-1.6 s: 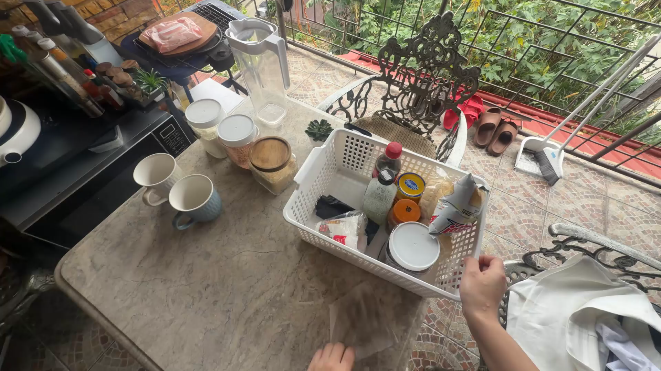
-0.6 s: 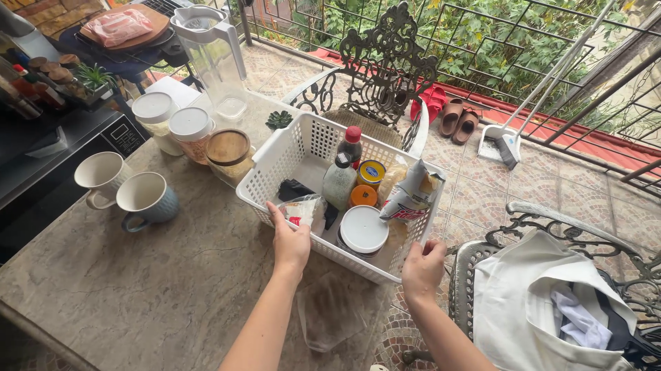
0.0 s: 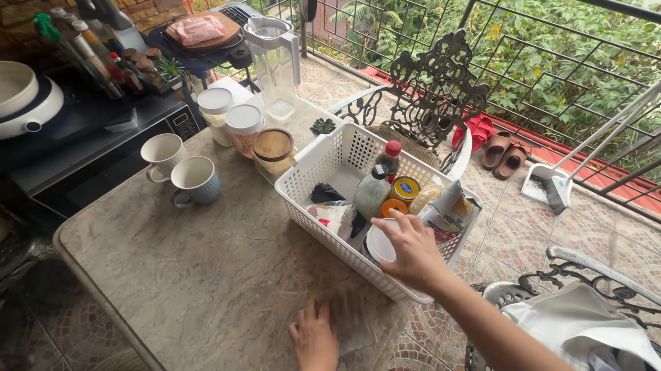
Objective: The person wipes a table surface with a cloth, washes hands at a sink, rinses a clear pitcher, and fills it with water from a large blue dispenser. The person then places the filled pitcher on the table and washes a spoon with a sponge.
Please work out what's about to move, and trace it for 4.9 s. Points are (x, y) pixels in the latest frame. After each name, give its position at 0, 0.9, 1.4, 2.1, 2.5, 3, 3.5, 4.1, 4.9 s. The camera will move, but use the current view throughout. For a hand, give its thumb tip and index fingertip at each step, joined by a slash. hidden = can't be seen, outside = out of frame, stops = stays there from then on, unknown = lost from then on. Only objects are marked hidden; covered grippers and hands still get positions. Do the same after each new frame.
white perforated plastic basket: (377, 211) (377, 211) (377, 211) (377, 211) (377, 211) (377, 211) (401, 281) (373, 277) (373, 277)
white-lidded jar of dark brown powder: (382, 245) hidden (455, 318) (284, 233) (303, 194) (305, 220) (253, 238) (228, 243) (221, 242)
thin white wiping cloth: (349, 322) hidden hidden hidden hidden hidden hidden hidden (340, 350)
left hand: (330, 329)/(325, 299) outside/(379, 313) outside/(291, 337) (226, 231)/(261, 218) (227, 227)/(232, 213) (269, 260)/(257, 243) (346, 278)/(311, 255) (283, 317)/(258, 295) (291, 367)/(273, 338)
right hand: (383, 262)/(379, 218) outside/(497, 142) (440, 230)/(415, 163) (342, 143)/(323, 164) (311, 170)/(334, 121) (313, 197)/(336, 155) (270, 231)/(288, 183) (249, 250)/(260, 205) (326, 369)/(334, 335)

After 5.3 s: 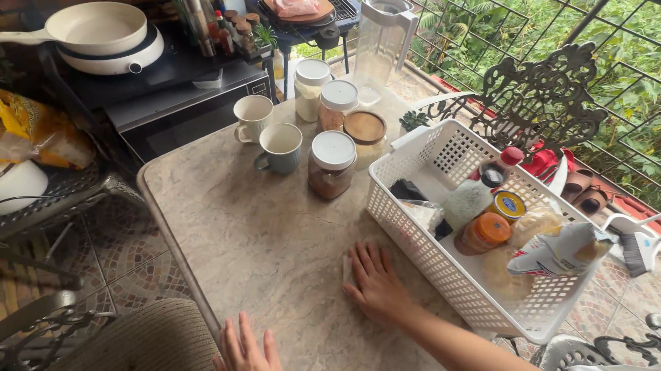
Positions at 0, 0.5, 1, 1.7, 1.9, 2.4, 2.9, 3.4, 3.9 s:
thin white wiping cloth: (364, 273) (349, 274) (338, 284) outside outside (264, 318) (192, 266) (187, 208) (219, 232)
left hand: (271, 335)/(243, 318) (260, 337)/(229, 323) (261, 332)/(231, 317) (273, 362)/(236, 353) (270, 366)/(241, 354) outside/(223, 361) (229, 365)/(193, 350) (223, 351)/(181, 335) (206, 348)/(169, 335)
right hand: (346, 286)/(353, 250) (337, 289)/(338, 251) (323, 306)/(321, 266) outside/(333, 360) outside (234, 360)/(228, 311) (156, 290)/(173, 247) (153, 220)/(174, 188) (193, 246)/(210, 211)

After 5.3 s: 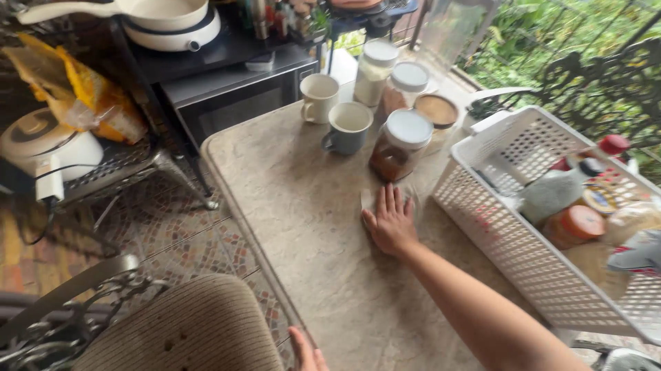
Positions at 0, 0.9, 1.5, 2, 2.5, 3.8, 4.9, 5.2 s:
thin white wiping cloth: (387, 208) (361, 327) (490, 306) (425, 327) (407, 360) outside hidden hidden
left hand: (310, 328)/(276, 318) (323, 333)/(294, 309) (319, 331)/(294, 308) (338, 354)/(326, 328) outside outside unknown
right hand: (364, 212)/(384, 187) (345, 355)/(344, 322) (461, 313)/(472, 274) (389, 336)/(405, 292) outside/(379, 331) outside/(610, 366) unknown

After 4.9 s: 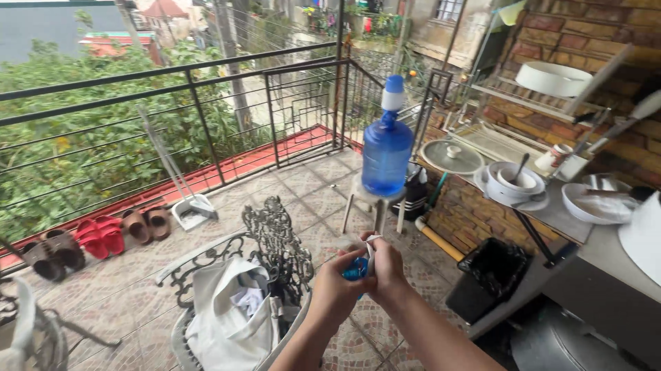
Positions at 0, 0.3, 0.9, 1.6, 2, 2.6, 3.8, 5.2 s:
thin white wiping cloth: (362, 253) (404, 226) (457, 193) (493, 240) hidden hidden hidden hidden
blue plastic scrap: (356, 270) (407, 234) (455, 187) (495, 246) hidden hidden hidden hidden
left hand: (374, 281)/(361, 251) (415, 242)/(412, 231) (458, 192)/(452, 187) (484, 225)/(477, 223) (477, 250)/(473, 252) (505, 243)/(504, 245) outside outside
right hand: (371, 241)/(365, 237) (414, 225)/(403, 221) (460, 197)/(446, 194) (501, 246)/(497, 248) (503, 250)/(501, 254) (502, 234)/(497, 234) outside outside

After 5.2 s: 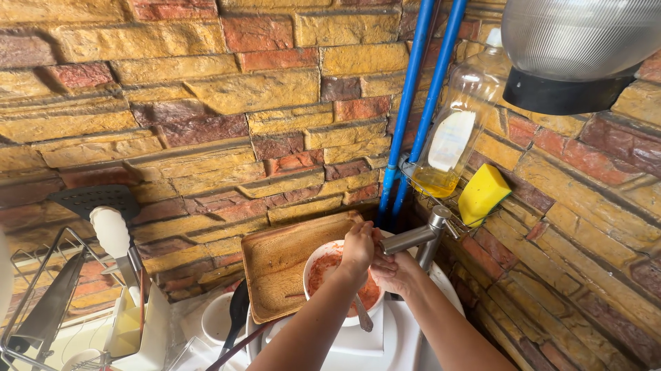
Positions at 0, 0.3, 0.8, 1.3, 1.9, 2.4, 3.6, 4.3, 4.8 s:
left hand: (368, 226)/(377, 229) (369, 229)/(382, 236) (383, 245)/(395, 248) (343, 226)/(339, 243) (375, 250)/(382, 256) (352, 218)/(352, 235) (368, 238)/(379, 241) (296, 250)/(310, 246) outside
right hand: (378, 231)/(382, 243) (387, 241)/(376, 236) (421, 259)/(399, 253) (398, 253)/(385, 246) (408, 258)/(391, 255) (388, 248)/(377, 246) (459, 224)/(453, 238) (424, 207)/(416, 224) (197, 330)/(223, 340)

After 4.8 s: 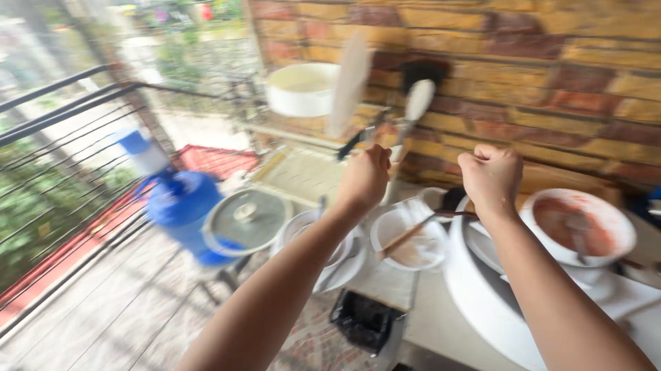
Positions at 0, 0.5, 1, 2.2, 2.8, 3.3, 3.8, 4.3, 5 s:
left hand: (386, 150)/(384, 162) outside unknown
right hand: (469, 160)/(485, 173) (155, 247)/(147, 236) outside unknown

